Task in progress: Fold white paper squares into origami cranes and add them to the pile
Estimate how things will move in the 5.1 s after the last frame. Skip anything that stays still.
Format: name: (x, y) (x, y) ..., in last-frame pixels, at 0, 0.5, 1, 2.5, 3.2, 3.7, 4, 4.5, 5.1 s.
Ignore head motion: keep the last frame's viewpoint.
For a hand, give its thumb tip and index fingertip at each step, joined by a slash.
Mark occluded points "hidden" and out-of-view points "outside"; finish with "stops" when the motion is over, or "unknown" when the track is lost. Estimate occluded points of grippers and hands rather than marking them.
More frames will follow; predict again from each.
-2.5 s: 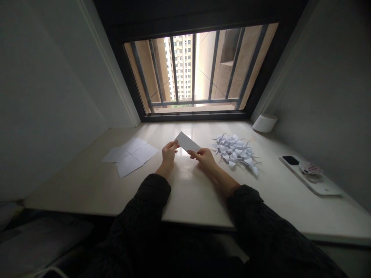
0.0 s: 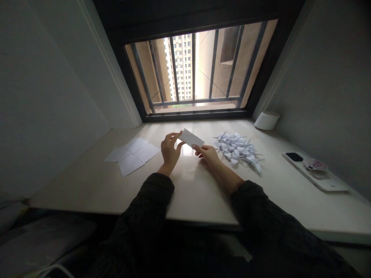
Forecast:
white folded paper square: (191, 139) (192, 141) (197, 150) (190, 140) (196, 137) (195, 137) (196, 138) (193, 145) (193, 146)
left hand: (184, 142)/(181, 132) (183, 141)/(184, 139) (187, 141)/(187, 143) unknown
right hand: (193, 146)/(195, 151) (193, 147)/(195, 152) (198, 143)/(195, 148) (202, 139)/(198, 140) (202, 138)/(201, 142) (202, 139)/(204, 143) (204, 139)/(207, 138) (197, 144)/(200, 140) (199, 141)/(199, 139)

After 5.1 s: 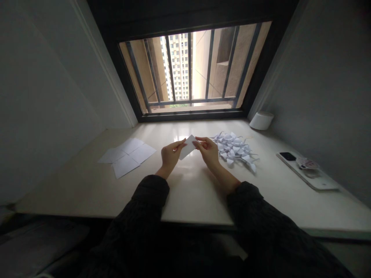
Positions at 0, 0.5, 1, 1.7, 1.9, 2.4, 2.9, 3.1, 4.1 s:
left hand: (185, 144)/(185, 139) (185, 144)/(184, 139) (186, 144)/(185, 139) (182, 142)/(182, 139) (183, 143)/(181, 138) (188, 147)/(185, 147) (187, 147)/(184, 147) (186, 147)/(183, 147) (181, 144)/(180, 144)
right hand: (195, 142)/(195, 139) (193, 143)/(195, 139) (189, 147)/(188, 149) (187, 149)/(188, 154) (187, 149)/(189, 155) (191, 146)/(192, 151) (195, 142)/(197, 147) (194, 144)/(197, 148) (191, 150)/(192, 151)

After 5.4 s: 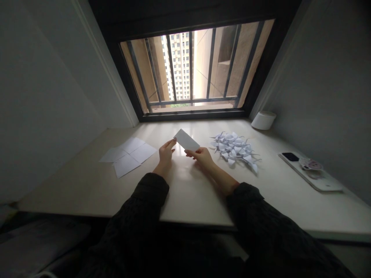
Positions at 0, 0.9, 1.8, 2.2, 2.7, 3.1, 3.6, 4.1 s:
left hand: (177, 139)/(177, 140) (167, 140)/(168, 143) (183, 141)/(182, 145) (186, 143)/(185, 145) (190, 146)/(188, 148) (185, 143)/(188, 147) (183, 142)/(186, 146) (182, 142)/(185, 147)
right hand: (186, 151)/(188, 154) (185, 154)/(186, 156) (188, 150)/(189, 151) (194, 143)/(195, 147) (195, 143)/(197, 147) (200, 140)/(200, 145) (201, 141)/(201, 133) (199, 141)/(200, 141)

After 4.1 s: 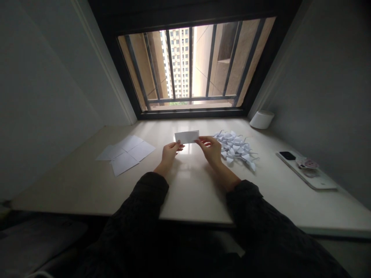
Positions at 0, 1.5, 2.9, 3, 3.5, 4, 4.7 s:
white folded paper square: (187, 137) (193, 144) (187, 139) (188, 139) (189, 139) (191, 140) (194, 139)
left hand: (181, 140)/(183, 145) (187, 142)/(187, 145) (183, 141)/(183, 142) (182, 141)/(182, 141) (184, 142)/(184, 143) (191, 147)/(190, 145) (187, 142)/(185, 136)
right hand: (198, 139)/(198, 139) (203, 135)/(202, 137) (194, 141)/(194, 144) (195, 141)/(194, 143) (189, 145)/(190, 148) (193, 142)/(192, 143) (191, 144)/(192, 139)

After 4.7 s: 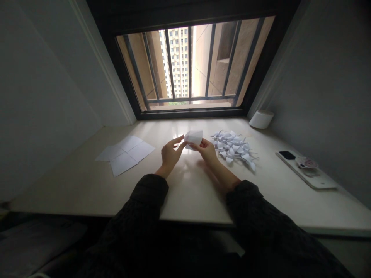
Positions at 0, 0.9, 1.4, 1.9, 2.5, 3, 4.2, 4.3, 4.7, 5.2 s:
white folded paper square: (194, 139) (190, 142) (189, 144) (186, 144) (192, 144) stops
right hand: (191, 144)/(192, 139) (187, 148)/(188, 137) (187, 147)/(186, 139) (188, 147)/(187, 143) (194, 141)/(195, 136) (194, 141)/(193, 136) (189, 144)/(190, 141) (189, 145)/(190, 146) stops

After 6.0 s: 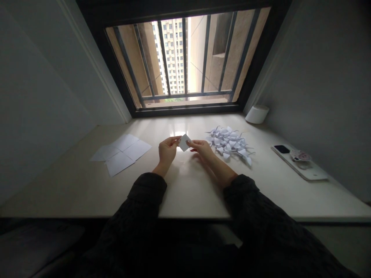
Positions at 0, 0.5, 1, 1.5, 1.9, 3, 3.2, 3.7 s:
left hand: (180, 140)/(181, 136) (180, 140)/(179, 134) (189, 148)/(187, 148) (186, 144)/(185, 148) (185, 142)/(185, 146) (187, 143)/(186, 145) (186, 143)/(185, 145) (185, 141)/(183, 146)
right hand: (187, 141)/(186, 145) (190, 140)/(188, 143) (193, 138)/(192, 139) (187, 143)/(189, 141) (186, 145)/(188, 147) (190, 139)/(189, 144) (192, 138)/(190, 143) (184, 146)/(185, 147)

